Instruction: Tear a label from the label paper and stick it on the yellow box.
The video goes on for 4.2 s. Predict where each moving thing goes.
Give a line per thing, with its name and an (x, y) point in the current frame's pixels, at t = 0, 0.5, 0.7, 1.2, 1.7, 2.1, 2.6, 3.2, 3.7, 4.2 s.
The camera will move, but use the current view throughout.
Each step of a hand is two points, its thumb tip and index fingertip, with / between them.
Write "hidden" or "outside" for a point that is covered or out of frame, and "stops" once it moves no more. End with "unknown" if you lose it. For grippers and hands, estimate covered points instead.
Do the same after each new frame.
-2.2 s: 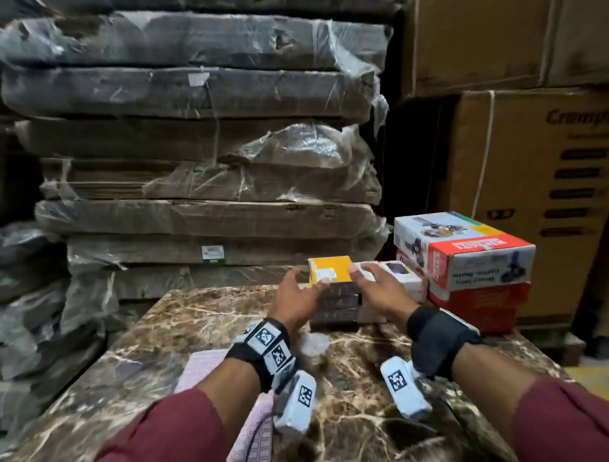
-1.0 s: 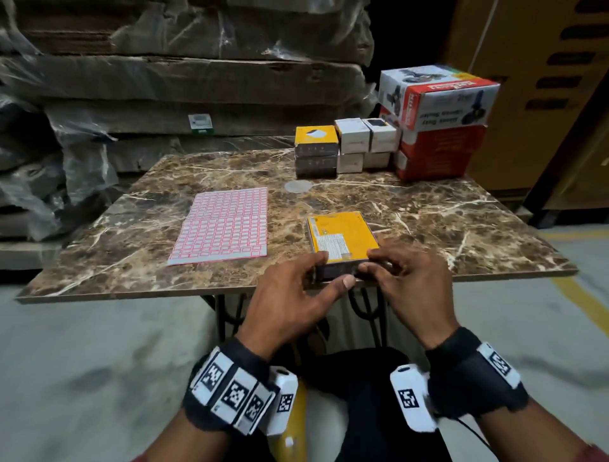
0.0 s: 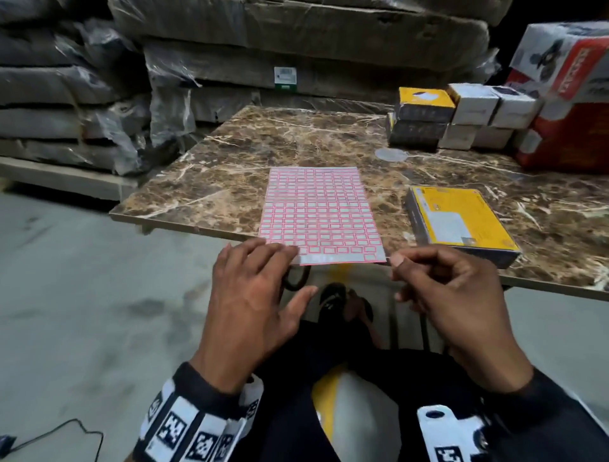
sheet of red-bordered labels: (319, 212) (310, 215) (307, 218) (295, 213) (297, 216) (301, 218) (303, 217) (298, 209) stops
small red-bordered label: hidden hidden (357, 266) (357, 266) (314, 274) (320, 277) (327, 277) (305, 252) (375, 264) (431, 269)
left hand: (310, 289)/(293, 254) (369, 296)/(354, 253) (351, 295)/(342, 259) (328, 271)/(321, 258) (323, 282)/(315, 271) (328, 282)/(322, 274) (332, 278)/(329, 282) (298, 257)/(301, 265) (369, 272)/(373, 277) (424, 270)/(426, 273)
right hand: (398, 257)/(397, 262) (381, 254)/(371, 264) (371, 267)/(366, 268) (341, 267)/(328, 264) (331, 280)/(314, 276) (334, 285)/(321, 284) (342, 279)/(332, 275) (347, 260)/(338, 263) (415, 275)/(401, 263) (457, 281)/(460, 257)

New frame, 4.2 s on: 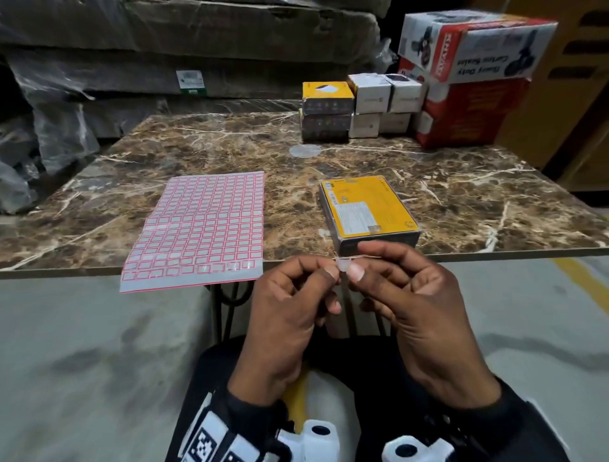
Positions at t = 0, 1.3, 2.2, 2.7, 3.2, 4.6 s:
small red-bordered label: (344, 264) (376, 227) (380, 233) stops
left hand: (331, 268)/(336, 271) (371, 236)/(364, 189) (365, 244)/(378, 229) (359, 239)/(366, 205) (362, 237)/(363, 197) (364, 242)/(374, 222)
right hand: (359, 275)/(363, 249) (387, 236)/(447, 170) (383, 251)/(431, 180) (378, 258)/(383, 230) (383, 225)/(384, 226) (382, 237)/(391, 229)

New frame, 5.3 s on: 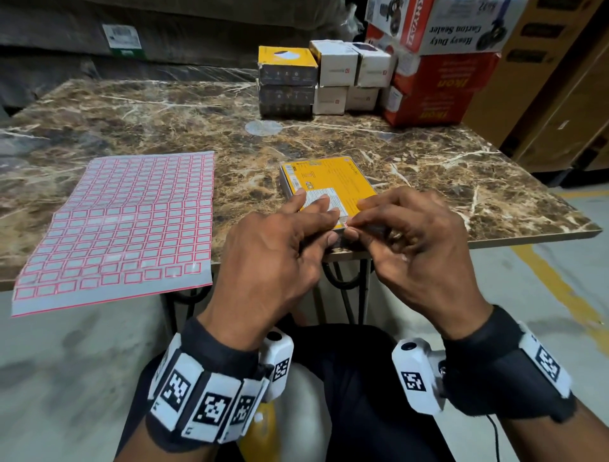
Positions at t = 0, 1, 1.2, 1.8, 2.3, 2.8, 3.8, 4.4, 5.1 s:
yellow box: (330, 193) (335, 194) (341, 199) (336, 203) (338, 215) (322, 209) (330, 208) stops
sheet of red-bordered labels: (131, 221) (131, 221) (131, 221) (131, 221) (131, 221) (131, 221) (138, 218) (145, 237) (150, 241)
left hand: (332, 238)/(342, 214) (324, 266)/(310, 202) (323, 280)/(323, 210) (312, 274)/(313, 232) (289, 254)/(293, 212) (293, 266)/(297, 242) (102, 325)/(96, 297) (164, 335)/(124, 270) (173, 330)/(105, 269)
right hand: (353, 231)/(353, 225) (353, 225)/(365, 202) (334, 242)/(364, 194) (399, 230)/(376, 194) (343, 269)/(348, 230) (353, 251)/(353, 224) (204, 275)/(200, 284) (197, 319)/(187, 321) (198, 325)/(185, 321)

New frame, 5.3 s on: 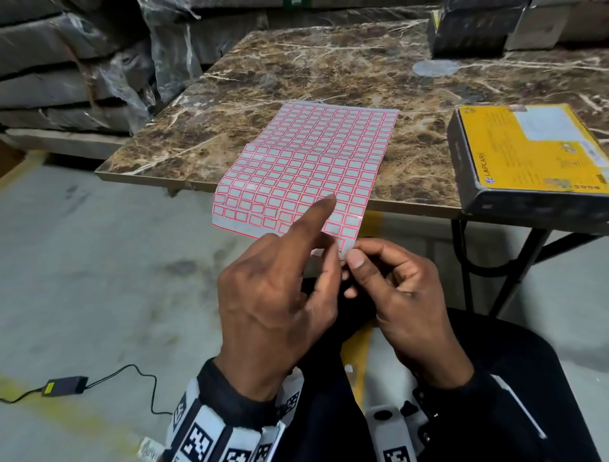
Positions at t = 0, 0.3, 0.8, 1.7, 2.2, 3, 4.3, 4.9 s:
sheet of red-bordered labels: (314, 171) (314, 171) (315, 171) (315, 170) (313, 166) (295, 161) (296, 142) (296, 142)
small red-bordered label: (335, 243) (338, 243) (335, 245) (328, 242) (321, 229) (296, 222) (419, 219) (503, 216)
left hand: (333, 247)/(323, 199) (337, 251)/(325, 200) (332, 252)/(322, 197) (325, 242)/(287, 195) (316, 229)/(272, 186) (283, 219)/(237, 184) (410, 217)/(353, 175) (513, 211)/(438, 159)
right hand: (355, 256)/(343, 250) (355, 257)/(344, 250) (354, 257)/(341, 250) (347, 245)/(342, 254) (346, 237)/(337, 241) (323, 224)/(316, 233) (452, 234)/(458, 200) (565, 239)/(575, 187)

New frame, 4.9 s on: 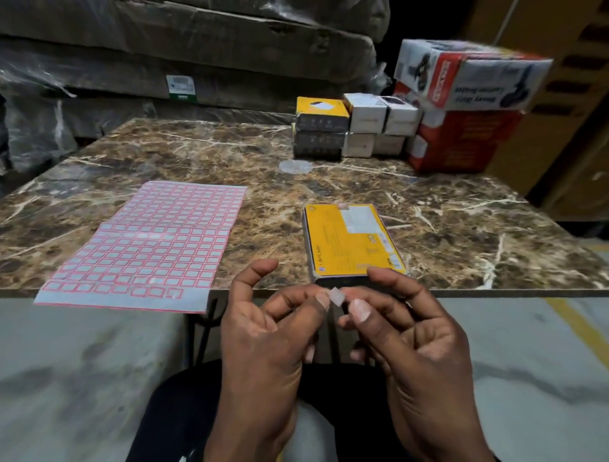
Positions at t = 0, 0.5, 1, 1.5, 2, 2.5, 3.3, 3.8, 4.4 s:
small red-bordered label: (336, 296) (357, 298) (376, 273) (364, 266) stops
left hand: (327, 302)/(279, 258) (350, 307)/(311, 263) (353, 286)/(332, 216) (352, 283)/(339, 205) (340, 293)/(364, 252) (350, 284)/(351, 227) (354, 284)/(341, 214) stops
right hand: (358, 320)/(367, 276) (371, 315)/(416, 244) (383, 283)/(450, 218) (375, 276)/(422, 216) (372, 276)/(403, 219) (373, 278)/(381, 228) (369, 284)/(374, 231) (380, 275)/(423, 215) (372, 276)/(421, 213)

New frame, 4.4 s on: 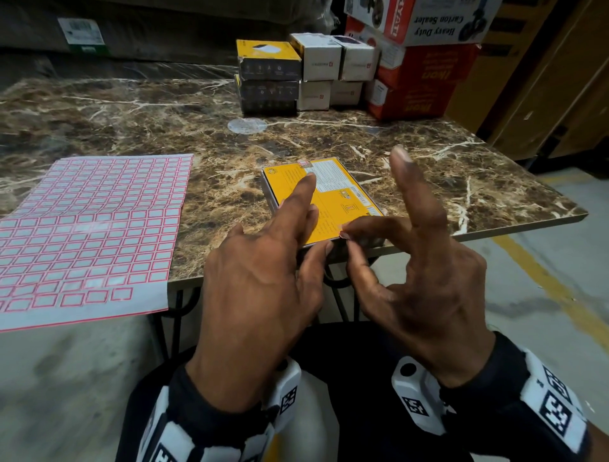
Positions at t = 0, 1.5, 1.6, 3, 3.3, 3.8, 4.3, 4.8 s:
left hand: (337, 248)/(317, 174) (326, 255)/(315, 199) (323, 253)/(314, 200) (328, 254)/(313, 192) (326, 251)/(311, 196) (323, 252)/(295, 170) (335, 263)/(298, 169) (335, 264)/(298, 172)
right hand: (356, 237)/(409, 158) (367, 242)/(367, 221) (367, 221)/(364, 209) (366, 255)/(346, 228) (377, 254)/(346, 226) (348, 224)/(354, 218) (347, 253)/(358, 222) (359, 239)/(362, 215)

